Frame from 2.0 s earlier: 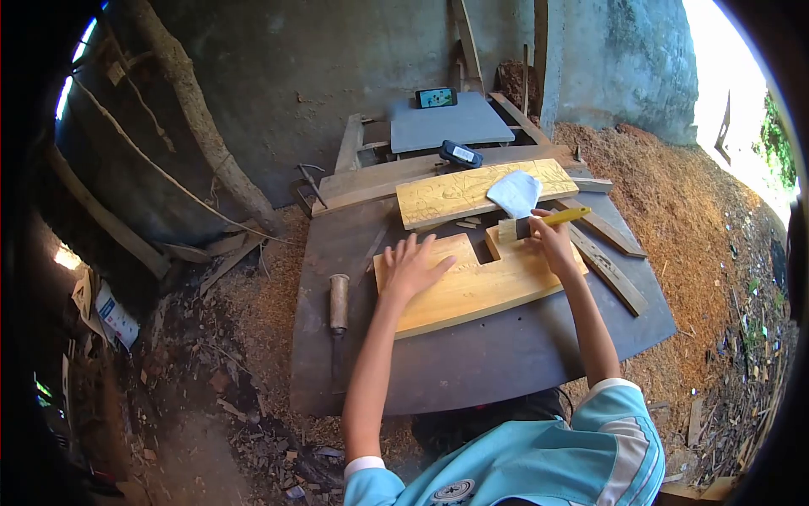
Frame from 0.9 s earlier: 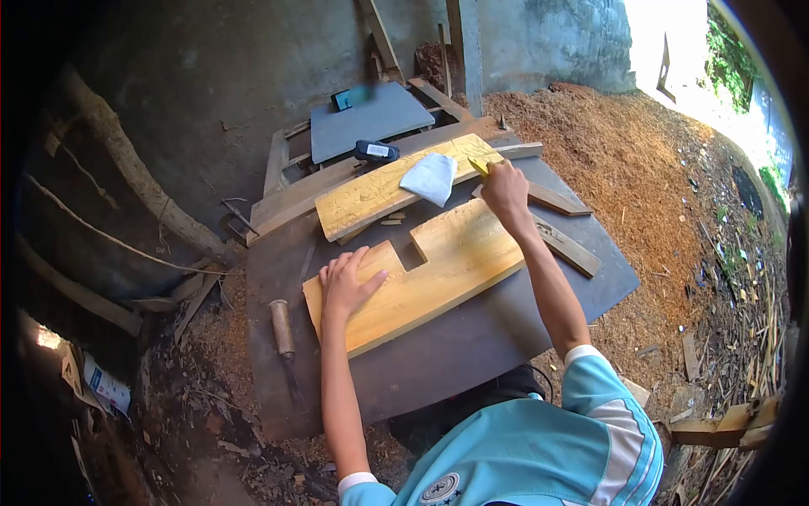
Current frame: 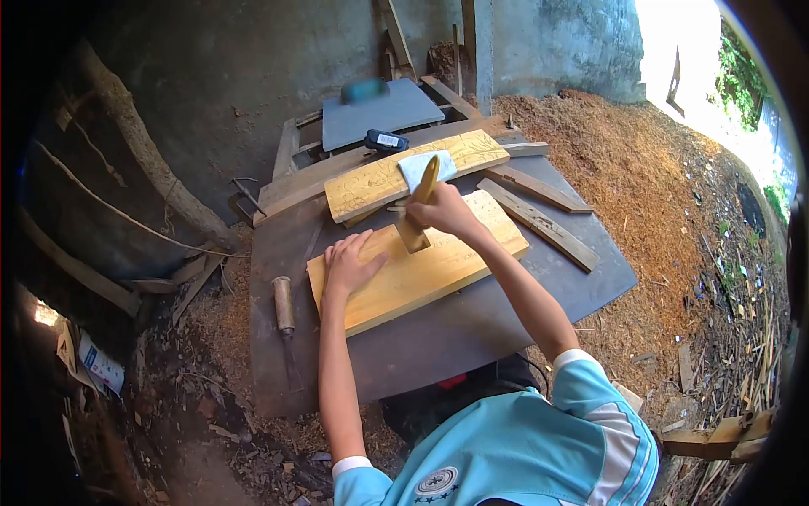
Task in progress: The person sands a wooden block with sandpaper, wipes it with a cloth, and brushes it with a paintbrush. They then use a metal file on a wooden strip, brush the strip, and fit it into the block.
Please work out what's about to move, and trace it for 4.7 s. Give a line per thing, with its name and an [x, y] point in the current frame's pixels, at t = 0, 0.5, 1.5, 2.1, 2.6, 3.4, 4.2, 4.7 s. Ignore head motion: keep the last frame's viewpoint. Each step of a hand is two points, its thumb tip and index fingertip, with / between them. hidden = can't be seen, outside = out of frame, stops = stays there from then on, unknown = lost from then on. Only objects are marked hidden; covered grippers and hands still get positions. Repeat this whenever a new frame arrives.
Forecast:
notched wooden block: [421, 263] [421, 267] [419, 264] [417, 263] [419, 261] [396, 279] [403, 268] [418, 269]
yellow-handled paintbrush: [418, 206] [459, 206] [508, 207] [407, 251] [349, 271] [332, 232] [421, 205] [516, 239]
left hand: [385, 259]/[368, 232] [385, 256]/[370, 232] [334, 288]/[325, 276] [314, 283]/[313, 273] [294, 283]/[314, 270] [289, 305]/[289, 280] [307, 270]/[310, 272] [325, 255]/[323, 270]
right hand: [412, 207]/[413, 207] [468, 210]/[461, 206] [511, 223]/[504, 215] [408, 268]/[405, 261] [352, 291]/[352, 284] [330, 245]/[325, 244] [413, 200]/[410, 194] [515, 236]/[504, 229]

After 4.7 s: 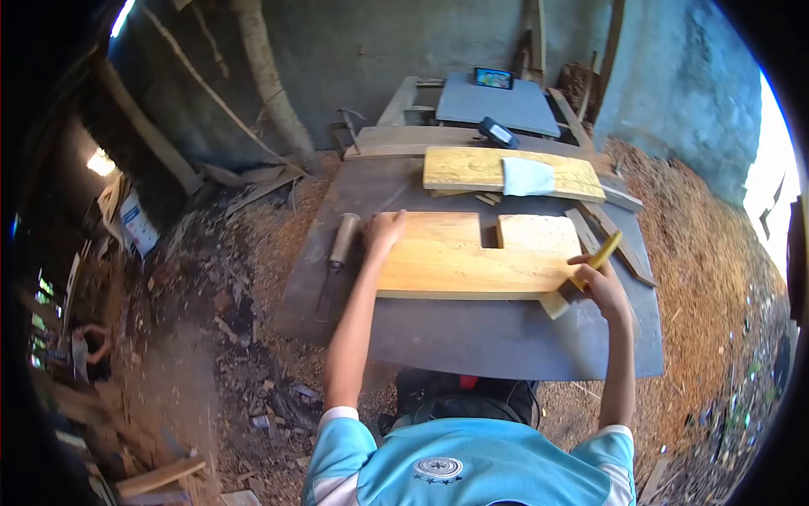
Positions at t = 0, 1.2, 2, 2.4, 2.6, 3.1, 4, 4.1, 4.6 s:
notched wooden block: [480, 262] [468, 250] [472, 251] [481, 271] [476, 296] [484, 301] [469, 302] [470, 304] [465, 311]
yellow-handled paintbrush: [580, 276] [506, 157] [497, 205] [506, 217] [510, 242] [588, 282] [560, 336] [570, 253] [501, 263]
left hand: [402, 211]/[394, 224] [356, 211]/[365, 204] [464, 250]/[453, 213] [466, 291]/[461, 254] [464, 334]/[462, 298] [458, 354]/[465, 321] [454, 347]/[465, 322] [452, 351]/[464, 326] [451, 347]/[453, 330]
right hand: [580, 272]/[573, 262] [494, 142]/[503, 159] [480, 163]/[495, 191] [487, 178]/[502, 200] [488, 206]/[501, 222] [575, 245]/[579, 260] [567, 314]/[568, 306] [564, 234]/[571, 246] [508, 224]/[519, 242]

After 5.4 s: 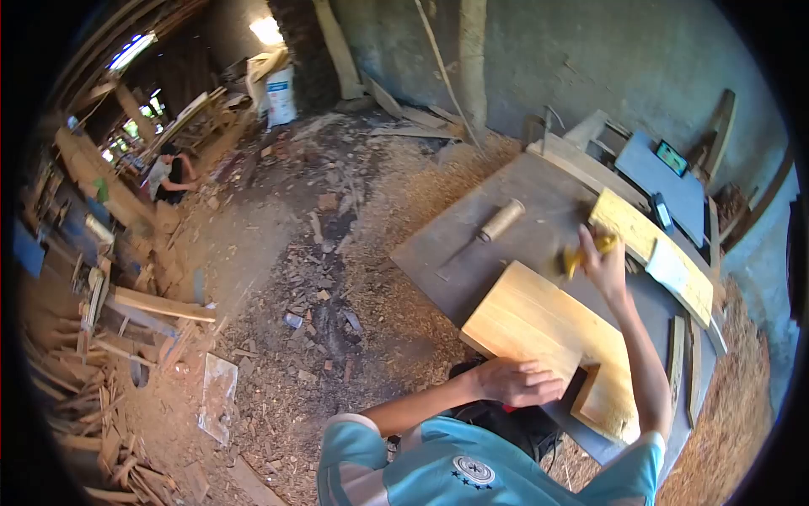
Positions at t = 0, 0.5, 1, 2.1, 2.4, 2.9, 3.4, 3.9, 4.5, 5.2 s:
notched wooden block: [559, 347] [575, 357] [582, 342] [592, 321] [595, 324] [595, 324] [595, 324] [595, 324] [609, 333] [601, 331]
yellow-handled paintbrush: [585, 253] [507, 299] [653, 364] [642, 316] [654, 320] [670, 317] [670, 316] [671, 312] [670, 329] [670, 329]
long flat metal file: [554, 213] [554, 213] [554, 213] [554, 213] [554, 213] [559, 208] [565, 202] [588, 228] [630, 286] [664, 264]
left hand: [543, 392]/[558, 389] [554, 392]/[575, 382] [550, 371]/[579, 368] [578, 262]/[576, 249] [546, 217]/[542, 213] [549, 218]/[537, 206] [554, 205]/[550, 195] [541, 201]/[539, 195] [606, 236]/[620, 238] [704, 350]/[710, 358]
right hand: [574, 232]/[580, 246] [527, 237]/[529, 258] [642, 379]/[643, 376] [620, 347]/[631, 327] [629, 344]/[642, 323] [664, 337]/[669, 334] [660, 339]/[664, 336] [656, 341]/[660, 335] [640, 338]/[674, 314] [652, 341]/[653, 342]

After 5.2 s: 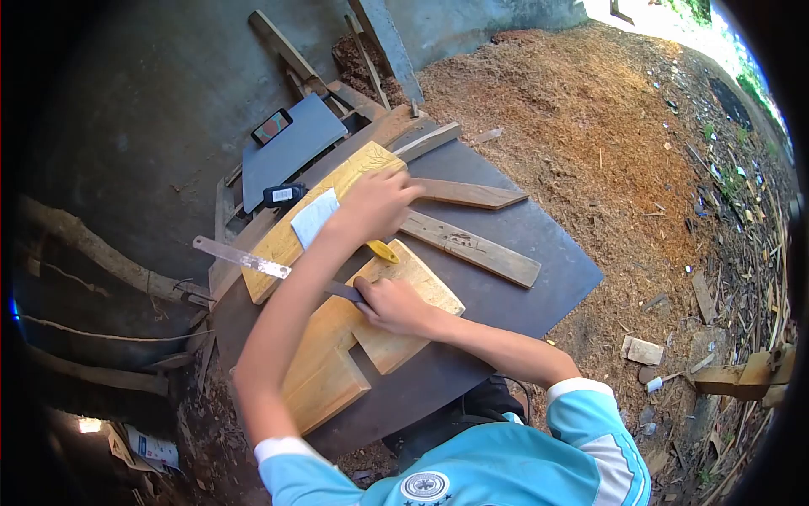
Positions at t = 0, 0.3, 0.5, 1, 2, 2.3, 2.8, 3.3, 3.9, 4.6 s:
notched wooden block: [356, 326] [361, 330] [361, 330] [361, 330] [338, 339] [347, 331] [324, 349] stops
long flat metal file: [278, 269] [281, 253] [279, 260] [276, 271] [341, 220] [396, 179] [259, 281] [230, 315] [237, 344] [267, 377]
wooden strip with angled end: [465, 194] [472, 188] [471, 184] [475, 174] [263, 341] [298, 377] [289, 345] [283, 346] stops
left hand: [400, 207]/[417, 193] [429, 193]/[441, 178] [424, 191]/[441, 172] [441, 193]/[461, 165] [252, 347]/[247, 339] [299, 373]/[292, 365] [291, 334]/[284, 329] [283, 355]/[271, 352] stops
right hand: [357, 300]/[365, 291] [359, 297]/[365, 290] [356, 299]/[364, 291] [356, 302]/[362, 291] [404, 277]/[402, 276] [422, 253]/[415, 242] [309, 308]/[304, 309] [292, 342]/[287, 347] [294, 360]/[269, 340] [334, 392]/[295, 373]

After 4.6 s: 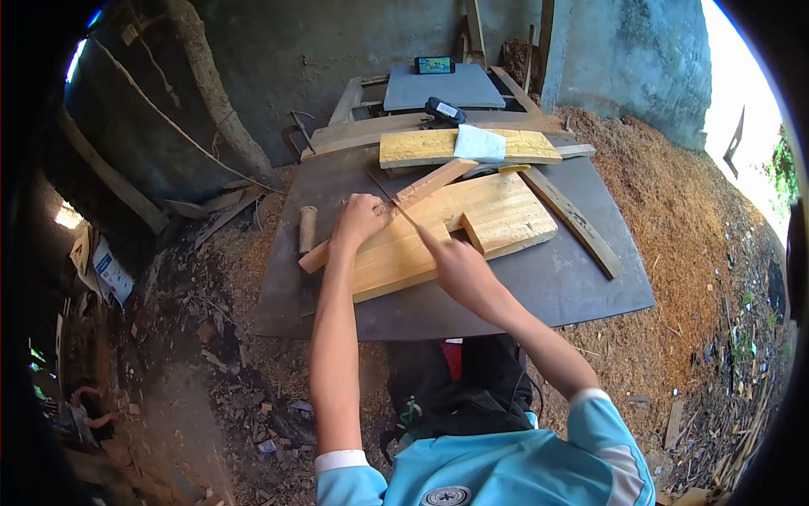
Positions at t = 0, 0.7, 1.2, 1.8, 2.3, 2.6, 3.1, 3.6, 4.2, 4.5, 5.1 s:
long flat metal file: [399, 209] [378, 186] [395, 204] [419, 230] [405, 220] [405, 218] [368, 180] [411, 232] [400, 205] [374, 179] [386, 181]
wooden strip with angled end: [389, 210] [387, 212] [385, 208] [386, 205] [386, 206] [384, 206] [384, 210] [384, 211] [387, 210] [391, 209] [401, 223]
left hand: [388, 215]/[380, 213] [386, 211]/[376, 211] [388, 209]/[377, 206] [387, 211]/[375, 209] [371, 187]/[367, 209] [369, 185]/[366, 209] [383, 209]/[375, 212] [385, 216]/[379, 210] [388, 225]/[380, 218] [385, 216]/[378, 212] [395, 229]/[386, 226]
right hand: [444, 264]/[424, 224] [413, 229]/[395, 194] [437, 266]/[425, 227] [473, 301]/[460, 258] [452, 289]/[438, 247] [458, 278]/[441, 246] [403, 215]/[390, 196] [459, 289]/[444, 259] [446, 235]/[434, 221] [398, 210]/[386, 184] [419, 240]/[413, 201]

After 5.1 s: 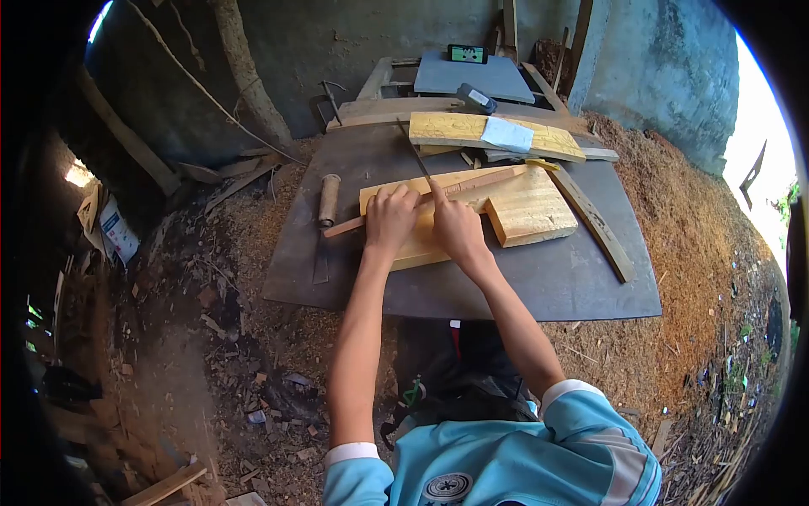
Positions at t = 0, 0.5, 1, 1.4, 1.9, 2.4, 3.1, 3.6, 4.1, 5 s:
long flat metal file: [417, 156] [393, 120] [390, 141] [382, 139] [400, 150] [403, 148] [422, 120] [406, 133] [414, 145] [394, 150]
wooden strip with angled end: [427, 200] [410, 165] [404, 177] [403, 177] [414, 181] [413, 183] [410, 187] [416, 188] [413, 188] [408, 188]
left hand: [420, 204]/[411, 201] [410, 182]/[391, 172] [410, 185]/[394, 172] [408, 184]/[396, 176] [413, 189]/[401, 177] [414, 191]/[402, 175] [418, 167]/[416, 166] [422, 163]/[424, 171] [386, 144]/[393, 162] [392, 163]/[388, 184]
right hand: [444, 218]/[442, 179] [436, 182]/[419, 141] [431, 188]/[423, 159] [420, 188]/[412, 153] [440, 200]/[429, 168] [439, 206]/[434, 169] [454, 181]/[447, 165] [444, 186]/[435, 169] [443, 194]/[442, 175] [438, 212]/[425, 174]

